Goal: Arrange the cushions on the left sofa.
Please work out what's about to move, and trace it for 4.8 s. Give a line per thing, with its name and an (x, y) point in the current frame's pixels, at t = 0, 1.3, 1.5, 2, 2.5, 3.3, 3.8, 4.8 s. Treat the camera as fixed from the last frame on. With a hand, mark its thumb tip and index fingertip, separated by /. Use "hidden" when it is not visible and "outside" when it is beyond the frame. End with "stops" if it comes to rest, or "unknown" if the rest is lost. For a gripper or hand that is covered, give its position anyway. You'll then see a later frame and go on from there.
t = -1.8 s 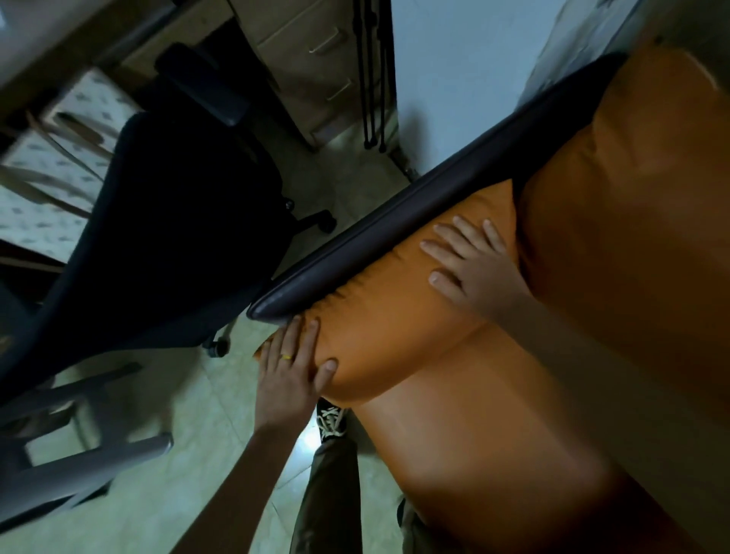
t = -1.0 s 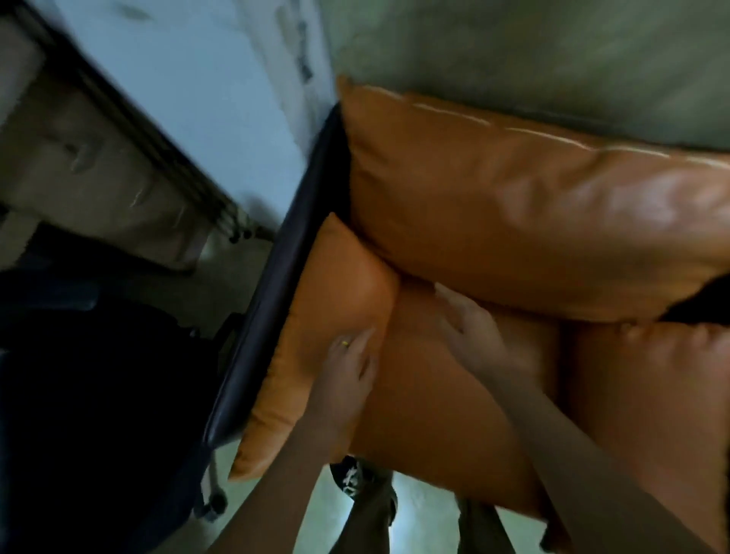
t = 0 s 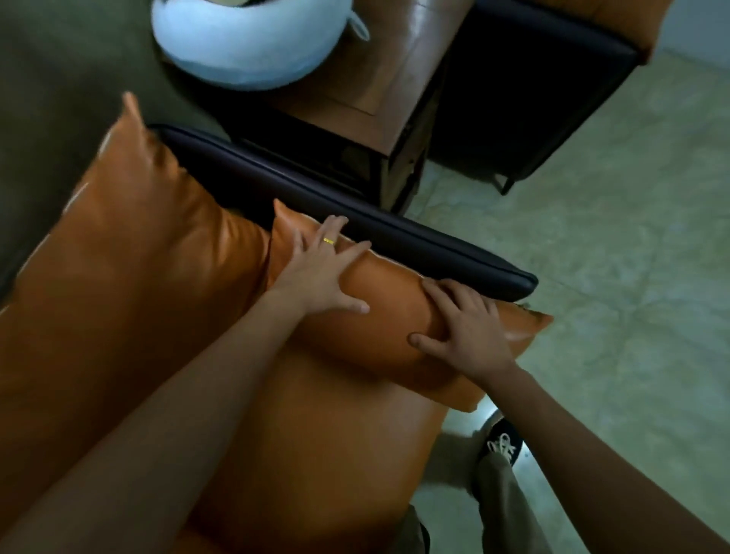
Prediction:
left hand: (369, 302)/(367, 235) (365, 329)/(381, 258) (328, 309)/(335, 239) (309, 298)/(287, 258) (299, 466)/(263, 449) (366, 531)/(313, 539) (359, 535)/(320, 542) (355, 541)/(326, 534)
right hand: (413, 334)/(427, 281) (388, 323)/(399, 276) (426, 336)/(435, 291) (441, 344)/(449, 295) (423, 419)/(394, 384) (389, 484)/(373, 437) (395, 464)/(378, 441) (392, 455)/(376, 435)

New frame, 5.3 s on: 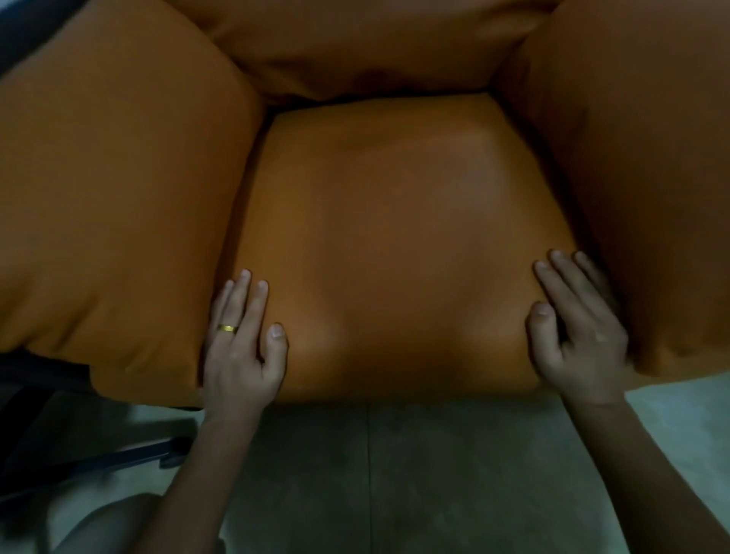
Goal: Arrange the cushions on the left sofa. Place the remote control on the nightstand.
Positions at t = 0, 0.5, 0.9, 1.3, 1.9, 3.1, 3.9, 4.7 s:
left hand: (269, 319)/(256, 281) (266, 321)/(257, 286) (313, 348)/(275, 314) outside/(310, 471) unknown
right hand: (545, 296)/(543, 264) (542, 296)/(536, 262) (482, 337)/(512, 288) unknown

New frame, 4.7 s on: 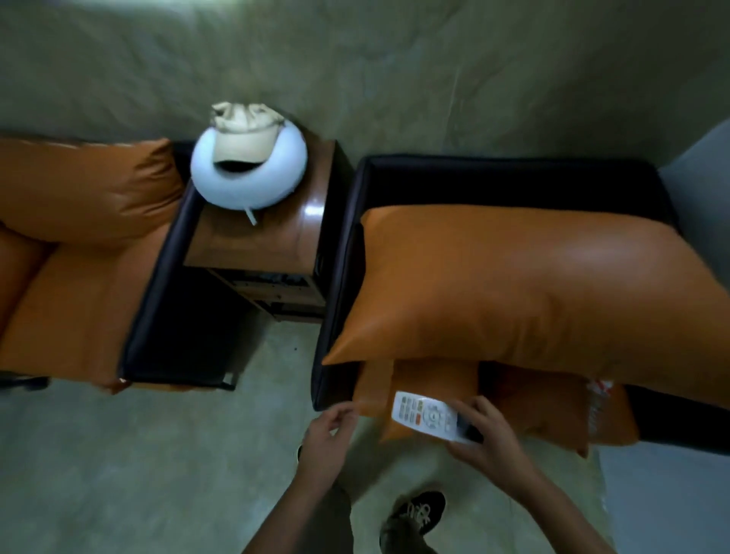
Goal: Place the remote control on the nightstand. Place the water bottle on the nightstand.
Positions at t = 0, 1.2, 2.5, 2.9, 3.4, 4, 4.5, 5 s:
white remote control: (437, 419) (304, 213) (313, 185) stops
clear plastic water bottle: (597, 406) (597, 406) (597, 406) (597, 406) (597, 406) (597, 406) (597, 406) (612, 395)
left hand: (355, 414)/(360, 408) (293, 243)/(272, 218) (316, 200)/(302, 196) (305, 234)/(302, 221) (287, 339)/(299, 326) (387, 417)/(400, 412) (475, 463)/(490, 458) (513, 444)/(530, 438)
right hand: (451, 448)/(444, 404) (319, 213)/(299, 199) (325, 191)/(327, 165) (326, 201)/(327, 178) (321, 279)/(317, 265) (480, 454)/(478, 438) (603, 491)/(602, 471) (603, 427)/(602, 411)

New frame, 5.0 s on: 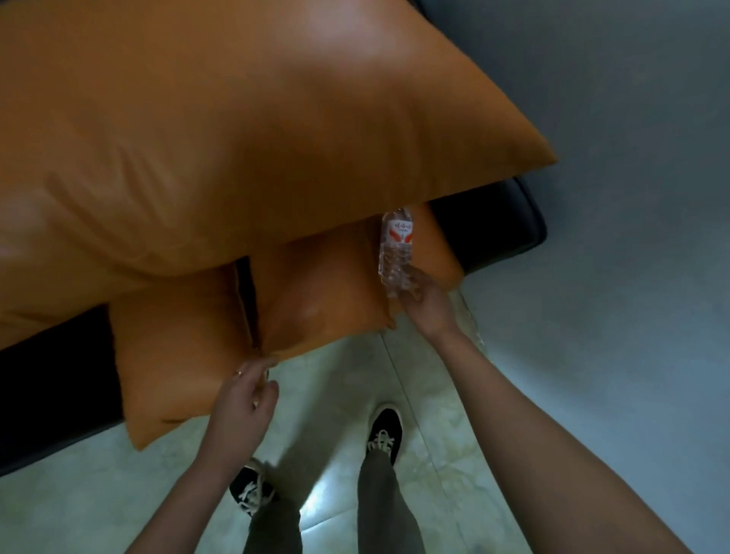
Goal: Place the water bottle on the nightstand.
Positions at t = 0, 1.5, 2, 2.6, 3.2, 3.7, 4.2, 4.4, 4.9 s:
clear plastic water bottle: (396, 248) (405, 375) outside hidden outside outside outside outside outside
left hand: (275, 378)/(287, 361) (289, 419)/(297, 404) outside unknown
right hand: (398, 291)/(402, 270) (404, 414)/(417, 338) outside unknown

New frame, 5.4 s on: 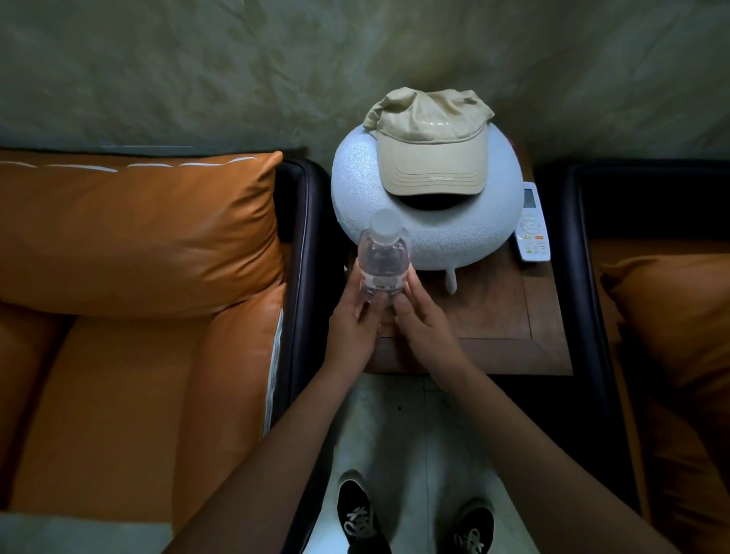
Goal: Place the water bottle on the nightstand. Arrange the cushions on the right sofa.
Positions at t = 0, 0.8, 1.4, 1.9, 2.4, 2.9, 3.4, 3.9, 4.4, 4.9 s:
large orange leather cushion: (682, 337) (682, 337) (682, 337) (682, 337) (682, 337) outside outside outside outside outside
left hand: (385, 291)/(365, 262) (388, 342)/(362, 304) (697, 463)/(698, 423) outside outside outside outside outside outside outside
right hand: (392, 297)/(405, 262) (406, 329)/(420, 290) outside outside outside outside outside outside outside outside

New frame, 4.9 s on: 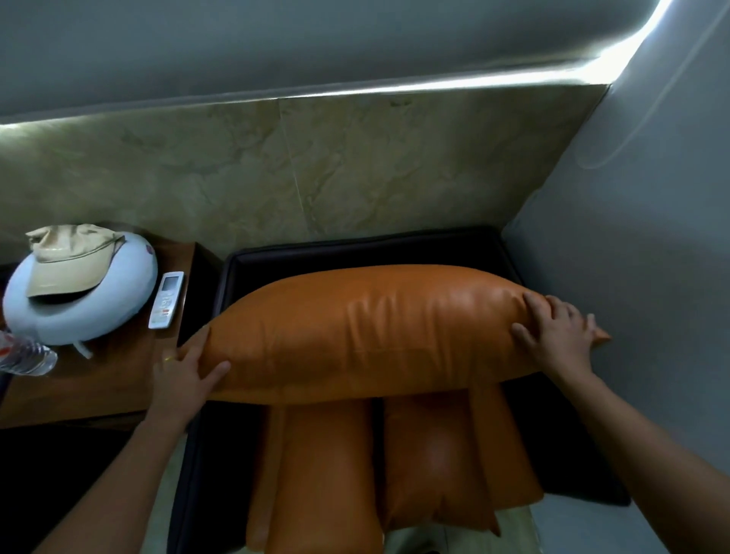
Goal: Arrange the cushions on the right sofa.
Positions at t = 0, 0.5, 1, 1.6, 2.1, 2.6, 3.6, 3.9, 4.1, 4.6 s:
large orange leather cushion: (382, 334) (370, 306) (368, 297) (373, 301) (375, 303) (370, 305) (365, 303) stops
left hand: (228, 362)/(205, 330) (247, 304)/(230, 277) (320, 290)/(302, 269) (372, 262)/(357, 243) (368, 261)/(353, 246) (333, 253)/(318, 242) (296, 254)/(275, 243) (282, 259)/(259, 245) (285, 257)/(264, 249) (327, 270)/(308, 249)
right hand: (517, 325)/(530, 297) (481, 255)/(476, 242) (450, 235)/(450, 224) (401, 250)/(406, 234) (397, 243)/(403, 234) (360, 250)/(361, 238) (427, 229)/(442, 220) (439, 223)/(457, 212) (441, 220)/(457, 216) (409, 251)/(415, 235)

